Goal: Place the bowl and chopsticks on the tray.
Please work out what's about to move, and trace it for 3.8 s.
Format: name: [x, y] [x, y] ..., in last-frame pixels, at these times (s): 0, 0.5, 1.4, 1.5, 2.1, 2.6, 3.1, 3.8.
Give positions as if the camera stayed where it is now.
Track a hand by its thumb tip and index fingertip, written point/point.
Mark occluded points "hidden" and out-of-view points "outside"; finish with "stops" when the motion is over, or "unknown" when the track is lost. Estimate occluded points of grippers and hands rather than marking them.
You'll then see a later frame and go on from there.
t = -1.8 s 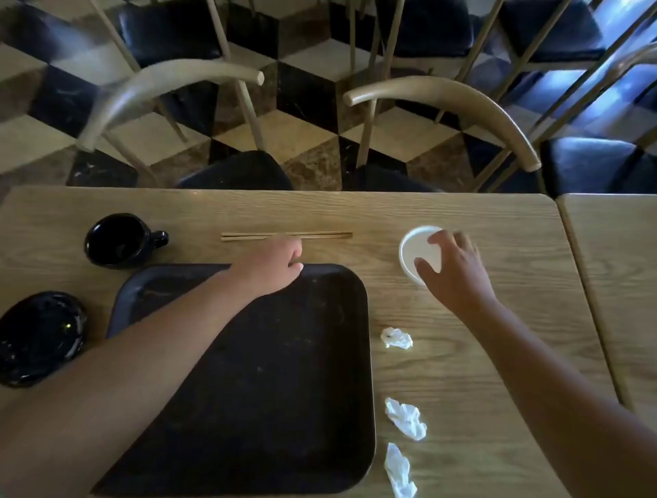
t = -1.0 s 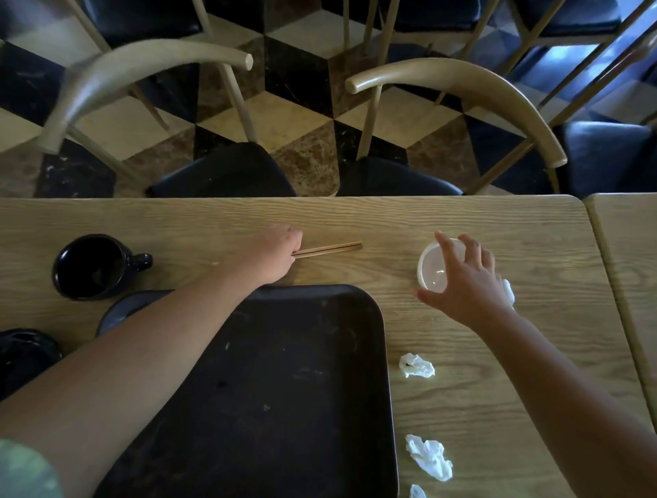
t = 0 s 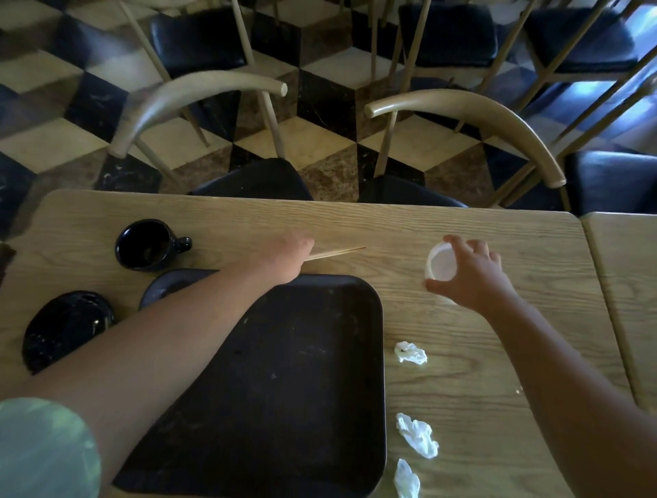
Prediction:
wooden chopsticks: [307, 257] [263, 324] [241, 327] [240, 324] [247, 307] [247, 303] [249, 288] [252, 284]
white bowl: [453, 268] [441, 297] [358, 334] [355, 332] [347, 329] [347, 331] [351, 325] [355, 326]
left hand: [294, 258]/[302, 254] [258, 319]/[264, 323] [241, 325]/[243, 327] [241, 321]/[242, 326] [248, 307]/[257, 299] [239, 310]/[255, 295] [234, 294]/[254, 283] [234, 289]/[258, 276]
right hand: [422, 287]/[445, 237] [403, 326]/[427, 261] [321, 357]/[354, 298] [319, 356]/[350, 298] [314, 357]/[342, 297] [315, 357]/[343, 297] [318, 351]/[346, 291] [324, 353]/[351, 291]

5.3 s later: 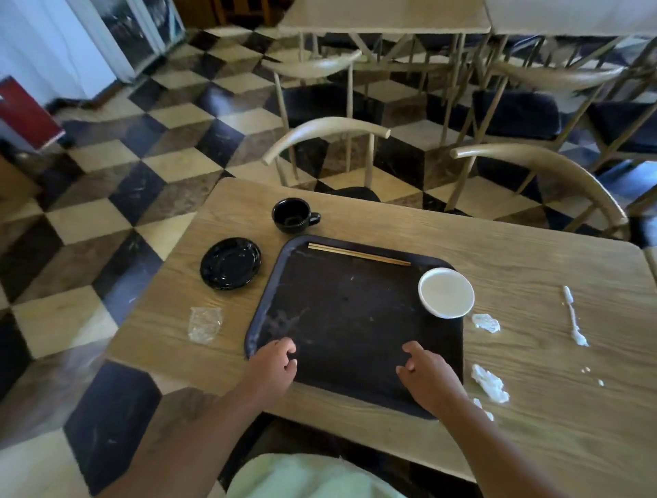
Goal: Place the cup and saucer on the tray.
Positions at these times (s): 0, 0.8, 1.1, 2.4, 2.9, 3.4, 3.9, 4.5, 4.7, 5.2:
black cup: [292, 215] [292, 215] [292, 215] [285, 213] [322, 228] [357, 256] [359, 269] [326, 273] [319, 273] [316, 270]
black saucer: [230, 263] [230, 263] [230, 263] [231, 263] [254, 270] [301, 286] [315, 279] stops
left hand: [295, 358]/[294, 350] [210, 310]/[210, 313] [195, 281]/[195, 285] [211, 280]/[214, 276] [236, 288]/[240, 287] [279, 299]/[283, 298] [294, 293]/[292, 287] stops
right hand: [398, 366]/[402, 348] [338, 299]/[344, 299] [317, 243]/[323, 241] [304, 219]/[305, 230] [339, 238]/[339, 252] [377, 267]/[378, 284] [377, 279]/[379, 294] [346, 277]/[351, 291] [339, 277]/[343, 289] [333, 274]/[336, 286]

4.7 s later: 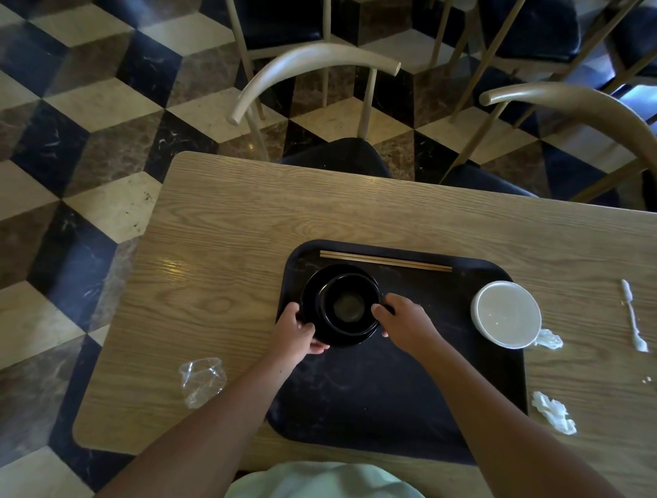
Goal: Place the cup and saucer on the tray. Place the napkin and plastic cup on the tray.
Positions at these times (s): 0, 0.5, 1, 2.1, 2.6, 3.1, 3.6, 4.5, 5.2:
clear plastic cup: [202, 381] [202, 381] [202, 381] [202, 381] [202, 381] [202, 381] [205, 378] [208, 365] [262, 346]
crumpled white napkin: [553, 413] [553, 413] [553, 413] [553, 413] [553, 413] [553, 413] [553, 413] [551, 407] [553, 376]
long crumpled white napkin: [551, 448] [551, 448] [551, 448] [551, 448] [551, 448] [551, 448] [536, 457] [575, 415] hidden
left hand: [312, 323]/[313, 317] [307, 323]/[311, 312] [307, 317]/[308, 304] [300, 396]/[300, 388] [261, 438]/[255, 428] [220, 403]/[198, 391] [240, 389]/[195, 372] [227, 372]/[208, 368] [282, 358]/[237, 330]
right hand: [375, 305]/[381, 320] [365, 301]/[370, 315] [362, 298]/[365, 309] [426, 384]/[426, 384] [527, 466]/[523, 472] [565, 467]/[565, 455] [527, 464]/[537, 452] [555, 413]/[583, 402] [551, 378]/[564, 378]

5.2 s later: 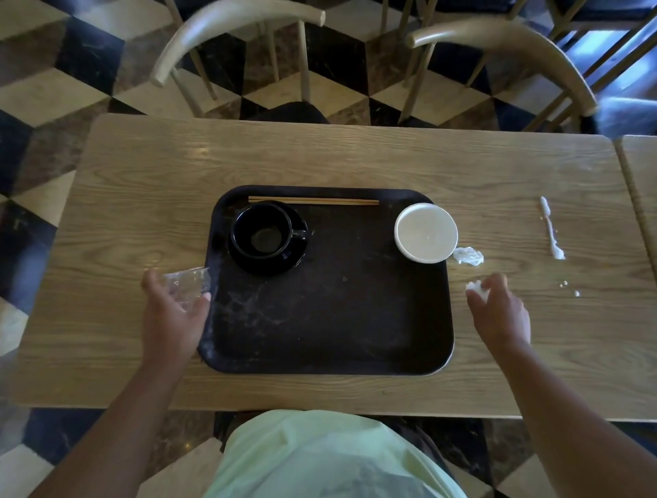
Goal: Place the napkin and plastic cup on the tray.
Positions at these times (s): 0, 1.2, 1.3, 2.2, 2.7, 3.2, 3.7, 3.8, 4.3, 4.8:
clear plastic cup: [188, 286] [234, 307] [235, 308] [237, 312] [235, 314] stops
small crumpled white napkin: [468, 257] [412, 283] stops
crumpled white napkin: [476, 290] [417, 292] [412, 290] [409, 303] [409, 303] [409, 303] [411, 303] [422, 301] [523, 278] [558, 182]
long crumpled white napkin: hidden hidden hidden [411, 332] [409, 345] stops
left hand: [208, 296]/[158, 271] [248, 318]/[215, 285] [249, 320]/[215, 286] [251, 331]/[214, 294] [254, 339]/[208, 297] [306, 302]/[288, 264] [389, 305]/[361, 271] [401, 303]/[367, 270] [419, 294]/[378, 262] [415, 298]/[377, 264]
right hand: [472, 289]/[484, 289] [409, 288]/[414, 280] [404, 287]/[410, 273] [410, 350]/[414, 327] [402, 361]/[411, 338] [416, 317]/[422, 300] [410, 312]/[416, 302] [420, 308]/[425, 298] [526, 284]/[526, 273] [566, 187]/[562, 180]

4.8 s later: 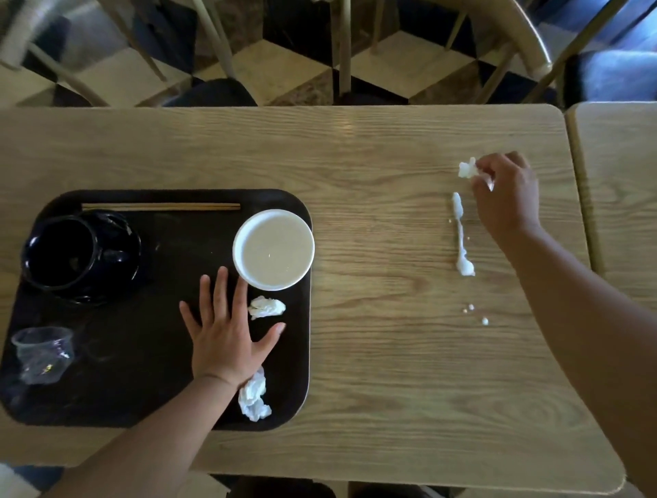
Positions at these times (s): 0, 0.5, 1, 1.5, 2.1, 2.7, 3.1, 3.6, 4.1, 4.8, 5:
crumpled white napkin: [475, 173] [423, 258] [451, 254] [450, 230] [448, 336] [452, 300] [438, 448] [496, 249] [436, 427] [379, 445] [340, 410]
left hand: [281, 326]/[243, 282] [281, 325]/[244, 280] [281, 325]/[244, 283] [280, 326]/[243, 284] [280, 324]/[243, 282] [279, 323]/[242, 280] [279, 321]/[243, 279] [279, 322]/[241, 280] [279, 320]/[242, 278] [258, 333]/[237, 285] [234, 347]/[224, 302]
right hand: [481, 180]/[479, 170] [437, 262]/[428, 263] [460, 256]/[453, 252] [461, 233]/[459, 234] [463, 339]/[450, 337] [467, 306]/[458, 307] [444, 440]/[435, 449] [506, 247]/[495, 245] [446, 436]/[441, 440] [385, 453]/[374, 455] [348, 419]/[332, 412]

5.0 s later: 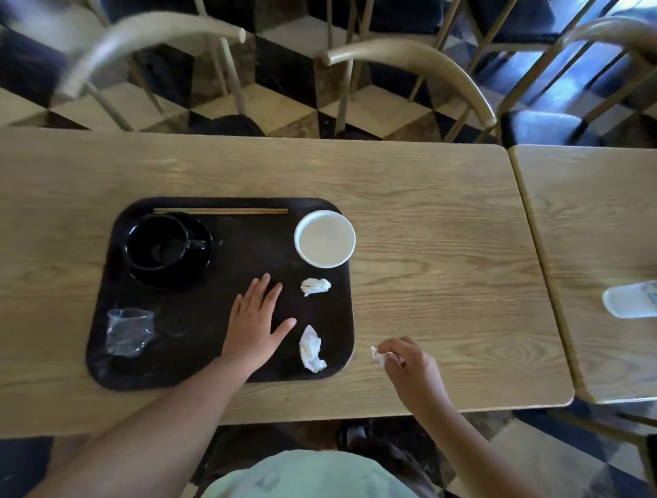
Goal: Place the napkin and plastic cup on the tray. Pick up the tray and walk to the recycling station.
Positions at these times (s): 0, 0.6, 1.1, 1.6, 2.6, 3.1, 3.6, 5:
wooden chopsticks: [221, 211] [221, 211] [221, 211] [221, 211] [221, 211] [221, 211] [215, 204] outside
white bowl: [324, 239] [324, 239] [324, 239] [324, 239] [324, 239] [324, 239] [323, 233] outside
black cup: [158, 243] [158, 243] [158, 243] [158, 243] [158, 243] [158, 243] [150, 241] outside
black saucer: [170, 254] [170, 254] [170, 254] [170, 254] [170, 254] [170, 254] [164, 251] outside
clear plastic cup: [129, 332] [129, 332] [129, 332] [129, 332] [129, 332] [129, 332] [121, 336] outside
small crumpled white napkin: [315, 286] [315, 286] [315, 286] [315, 286] [315, 286] [315, 286] [313, 284] outside
crumpled white napkin: [381, 356] [319, 297] [316, 306] [316, 309] [318, 311] [318, 311] [316, 311] outside
long crumpled white napkin: [311, 349] [311, 349] [311, 349] [311, 349] [311, 349] [311, 349] [307, 352] outside
dark plastic tray: [225, 289] [225, 289] [225, 289] [225, 289] [225, 289] [231, 289] [225, 289] outside
left hand: [291, 318]/[278, 285] [245, 332]/[247, 304] [241, 339]/[248, 306] [241, 345]/[241, 307] [77, 284]/[80, 278] [113, 282]/[110, 280] [95, 275]/[97, 280] outside
right hand: [389, 360]/[377, 356] [326, 302]/[317, 300] [324, 315]/[312, 305] [325, 322]/[321, 311] [355, 294]/[354, 282] [348, 279]/[351, 285] [345, 276]/[350, 287] [62, 297]/[85, 304]

